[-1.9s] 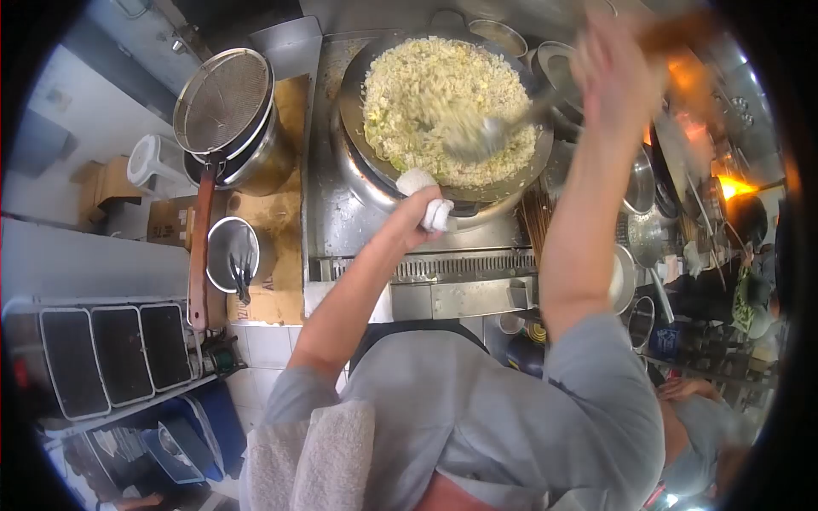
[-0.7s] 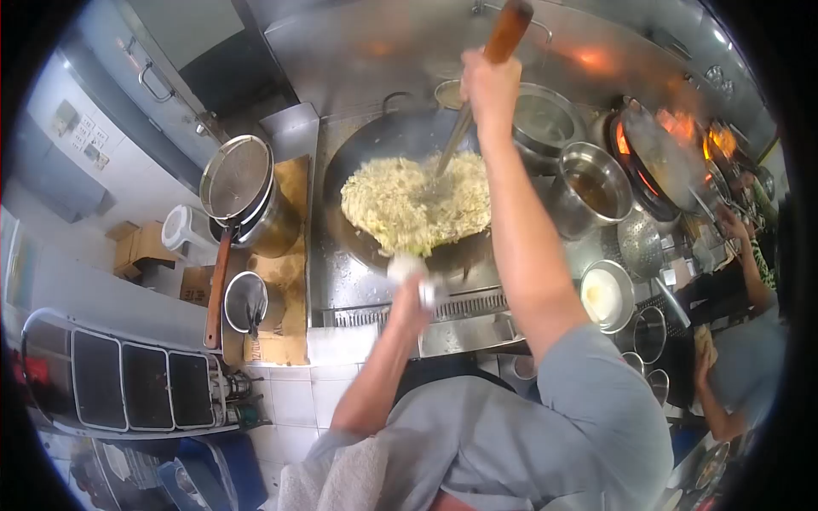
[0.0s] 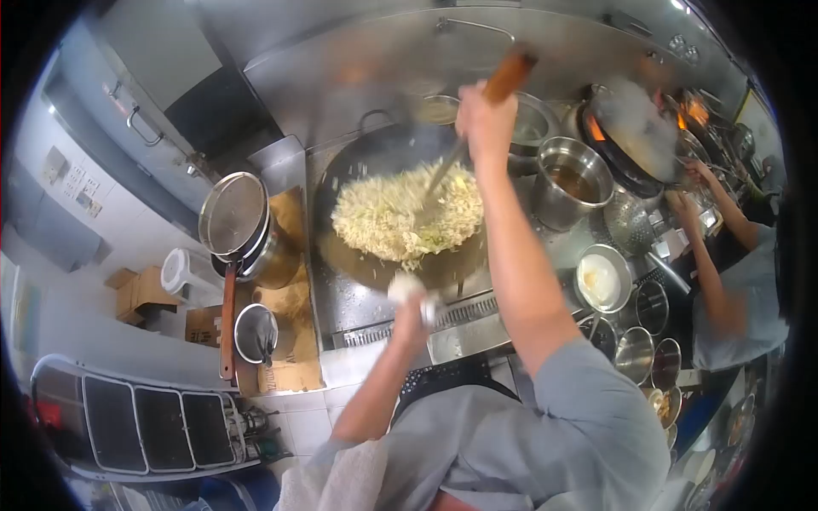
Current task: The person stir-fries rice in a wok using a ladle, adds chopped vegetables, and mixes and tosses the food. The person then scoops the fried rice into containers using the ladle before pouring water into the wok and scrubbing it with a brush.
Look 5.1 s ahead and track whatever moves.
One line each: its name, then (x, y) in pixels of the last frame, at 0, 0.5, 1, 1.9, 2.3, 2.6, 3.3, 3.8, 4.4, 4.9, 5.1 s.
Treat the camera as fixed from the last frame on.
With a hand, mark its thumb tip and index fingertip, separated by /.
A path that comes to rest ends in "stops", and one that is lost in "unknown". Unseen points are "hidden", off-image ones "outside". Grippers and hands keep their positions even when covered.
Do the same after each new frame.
large black wok: (406, 210) (403, 232) (407, 198) (398, 191) (398, 191) (398, 191) (410, 196) (405, 209) (393, 191) stops
metal ladle with wooden handle: (460, 148) (466, 143) (462, 172) (465, 215) (451, 208) (455, 213) (493, 259) (505, 286) (458, 247) (432, 209) (446, 226)
folded white cloth: (412, 295) (397, 334) (403, 270) (370, 347) (361, 326) (393, 267) (404, 271) (401, 288) (393, 259) (387, 333) (379, 321)
fried rice: (406, 215) (402, 212) (406, 222) (389, 198) (389, 198) (389, 198) (409, 217) (404, 220) (406, 192) stops
left hand: (419, 299)/(419, 290) (408, 329)/(409, 319) (416, 274)/(418, 272) (379, 343)/(379, 327) (368, 321)/(366, 302) (393, 251)/(407, 256) (412, 265)/(417, 265) (405, 275)/(414, 274) (394, 247)/(401, 245) (391, 322)/(401, 320) (382, 312)/(399, 313)
right hand: (466, 84)/(476, 91) (479, 66)/(494, 79) (479, 109)/(484, 126) (504, 257)/(493, 224) (489, 248)/(475, 216) (485, 249)/(475, 216) (535, 300)/(530, 304) (555, 326)/(553, 336) (496, 260)/(487, 260) (462, 244)/(456, 247) (475, 248)/(467, 250)

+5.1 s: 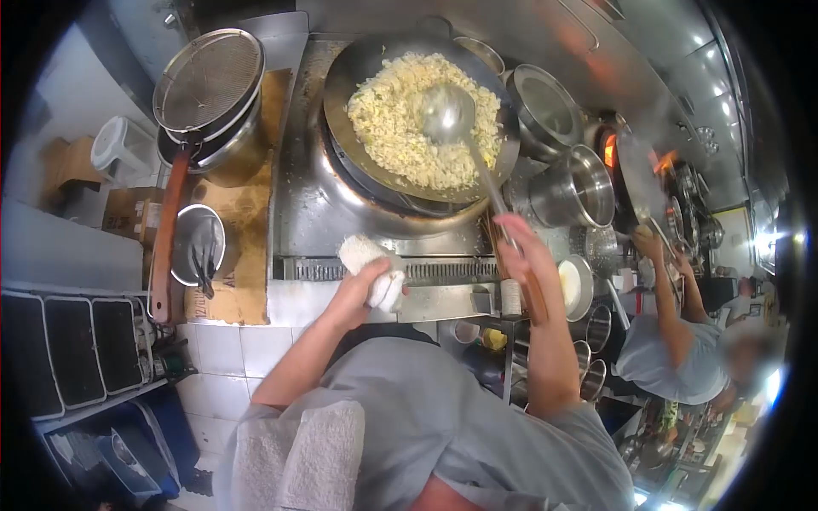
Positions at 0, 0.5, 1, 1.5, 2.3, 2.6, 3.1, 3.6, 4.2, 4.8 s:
large black wok: (422, 118) (422, 118) (430, 118) (430, 115) (436, 117) (440, 141) (440, 148) (431, 171) (425, 121) (425, 121)
metal ladle with wooden handle: (491, 192) (503, 200) (507, 182) (501, 190) (502, 189) (521, 246) (536, 254) (544, 251) (485, 195) (494, 212)
folded white cloth: (373, 271) (395, 231) (409, 201) (410, 202) (410, 203) (427, 239) (423, 232) (409, 271) (383, 314) (395, 253)
fried rice: (422, 121) (422, 121) (422, 121) (422, 121) (422, 121) (433, 134) (430, 116) (430, 111) (416, 126) (416, 126)
left hand: (384, 262)/(398, 266) (399, 214)/(414, 221) (420, 197)/(425, 202) (420, 194)/(425, 198) (419, 194)/(424, 199) (435, 232)/(439, 225) (421, 255)/(427, 251) (414, 263)/(416, 255) (396, 309)/(393, 283) (403, 239)/(414, 239)
right hand: (516, 230)/(504, 227) (527, 234)/(514, 230) (523, 224)/(511, 222) (521, 241)/(507, 240) (510, 240)/(501, 235) (532, 294)/(520, 290) (547, 305)/(534, 302) (552, 320)/(541, 319) (477, 229)/(475, 222) (511, 268)/(508, 269)

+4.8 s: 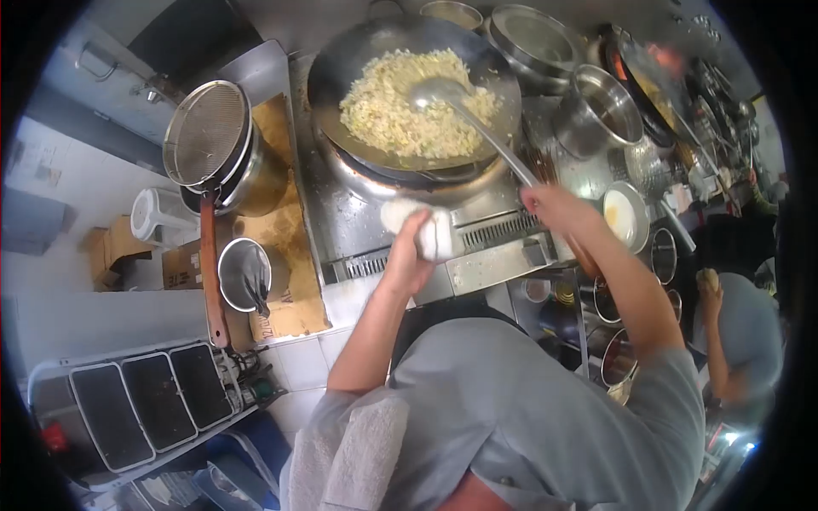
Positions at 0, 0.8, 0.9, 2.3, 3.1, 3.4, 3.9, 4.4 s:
large black wok: (414, 95) (436, 92) (432, 91) (419, 102) (416, 97) (417, 96) (417, 93) (432, 122)
metal ladle with wooden handle: (509, 158) (556, 186) (569, 201) (571, 178) (444, 24) (481, 33) outside (529, 14)
folded white cloth: (421, 227) (433, 179) (430, 176) (425, 178) (421, 175) (422, 174) (421, 175) (443, 236)
fried rice: (414, 105) (414, 105) (414, 105) (432, 115) (422, 95) (422, 95) (422, 95) (439, 111)
left hand: (423, 212)/(436, 209) (436, 164)/(441, 164) (438, 156)/(444, 156) (432, 165)/(437, 163) (428, 166)/(437, 167) (430, 166)/(437, 166) (431, 167)/(436, 167) (449, 208)/(450, 203)
right hand: (544, 211)/(542, 213) (588, 239)/(584, 242) (594, 251)/(590, 253) (607, 247)/(606, 244) outside outside outside outside

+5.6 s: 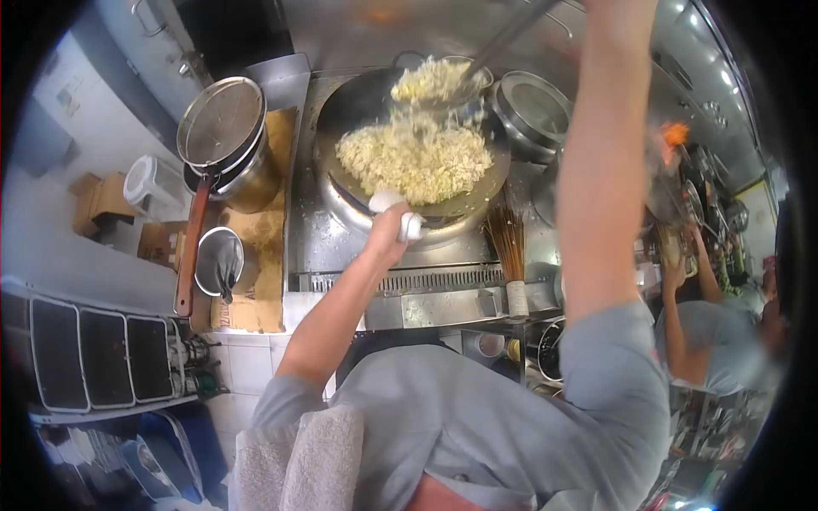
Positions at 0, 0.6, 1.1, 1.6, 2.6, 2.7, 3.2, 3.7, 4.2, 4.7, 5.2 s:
large black wok: (412, 143) (408, 138) (400, 139) (399, 141) (416, 162) (420, 147) (418, 177) (424, 158) (415, 143) stops
metal ladle with wooden handle: (518, 26) (481, 40) (425, 91) (447, 108) (514, 91) (498, 126) (541, 104) (547, 159) (504, 236) (477, 191) (504, 198)
folded white cloth: (397, 215) (398, 211) (399, 212) (399, 212) (398, 269) (404, 225) (397, 291) (399, 248) (397, 213) stops
left hand: (407, 208)/(410, 208) (409, 204)/(414, 208) (409, 203)/(415, 208) (409, 204)/(415, 210) (405, 256)/(410, 251) (411, 226)/(415, 226) (404, 281)/(408, 277) (404, 238)/(410, 237) (404, 202)/(409, 202) stops
right hand: outside outside outside/(436, 0) (465, 74)/(473, 94) (525, 23)/(534, 34) (514, 59)/(521, 76) (574, 52)/(576, 68) (582, 102)/(581, 128) (545, 267)/(522, 241) (486, 227)/(490, 193) (526, 251)/(525, 211)

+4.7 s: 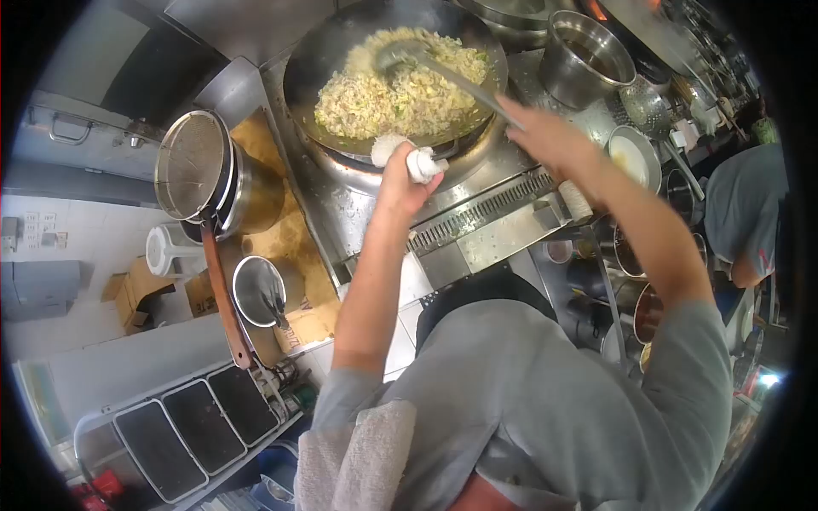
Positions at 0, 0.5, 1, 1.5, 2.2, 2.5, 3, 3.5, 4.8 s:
large black wok: (396, 77) (397, 71) (412, 79) (421, 100) (411, 120) (397, 51) (423, 110) (425, 106) (502, 369)
metal ladle with wooden handle: (488, 100) (524, 96) (549, 144) (593, 200) (583, 219) (545, 191) (517, 205) (547, 153) (431, 479)
folded white cloth: (409, 157) (408, 157) (430, 169) (437, 212) (405, 230) (409, 209) (419, 230) (449, 237) (359, 346)
fried rice: (399, 89) (399, 89) (414, 103) (422, 114) (412, 146) (383, 79) (423, 130) (425, 126) (487, 353)
left hand: (413, 144)/(421, 145) (417, 143)/(422, 144) (436, 157)/(437, 151) (443, 191)/(448, 186) (412, 220)/(418, 225) (422, 211)/(415, 195) (430, 227)/(436, 227) (464, 233)/(468, 228) (361, 353)/(378, 352)
right hand: (516, 136)/(503, 97) (574, 150)/(554, 103) (592, 185)/(577, 194) (650, 254)/(627, 250) (598, 321)/(606, 269) (555, 237)/(545, 204) (540, 232)/(521, 210) (583, 168)/(557, 168) (388, 492)/(426, 470)

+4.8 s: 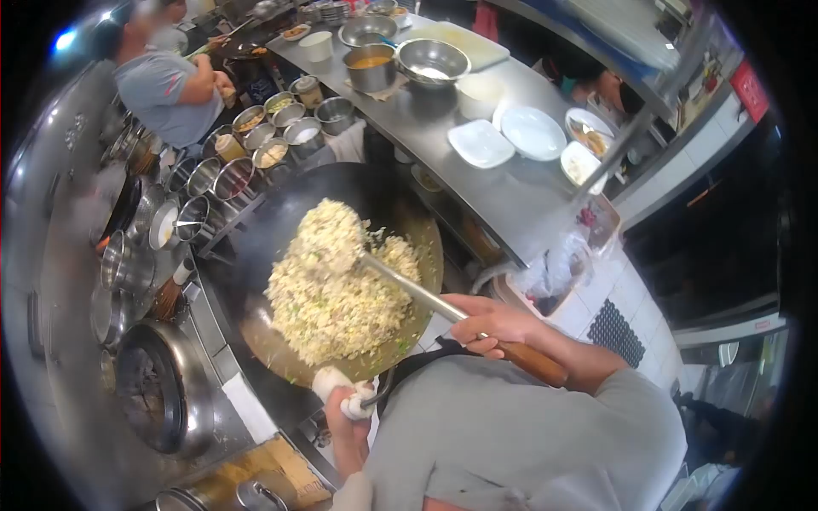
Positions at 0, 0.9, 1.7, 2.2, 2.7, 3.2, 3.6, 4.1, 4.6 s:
large black wok: (337, 276) (386, 284) (368, 310) (372, 315) (350, 323) (334, 335) (297, 323) (260, 309) (359, 386)
metal ladle with wooden handle: (429, 299) (571, 363) (588, 218) (609, 177) (497, 278) (492, 277) (584, 324) (402, 375) (452, 436)
folded white cloth: (344, 392) (332, 384) (352, 438) (363, 463) (356, 451) (351, 462) (332, 469) (321, 447) (360, 469)
fried rice: (339, 291) (379, 298) (370, 333) (382, 341) (357, 348) (343, 348) (260, 299) (239, 332) (354, 399)
left hand: (348, 390)/(351, 377) (336, 386)/(345, 380) (352, 435)/(357, 439) (367, 458)/(373, 444) (367, 446)/(372, 451) (351, 454)/(360, 452) (335, 467)/(343, 461) (333, 447)/(328, 431) (365, 466)/(372, 463)
right hand: (459, 335)/(431, 308) (590, 400)/(597, 414) (581, 271)/(595, 236) (603, 215)/(612, 186) (571, 319)/(548, 286) (566, 367)/(557, 310) (589, 454)/(596, 384) (460, 433)/(439, 371) (494, 457)/(469, 436)

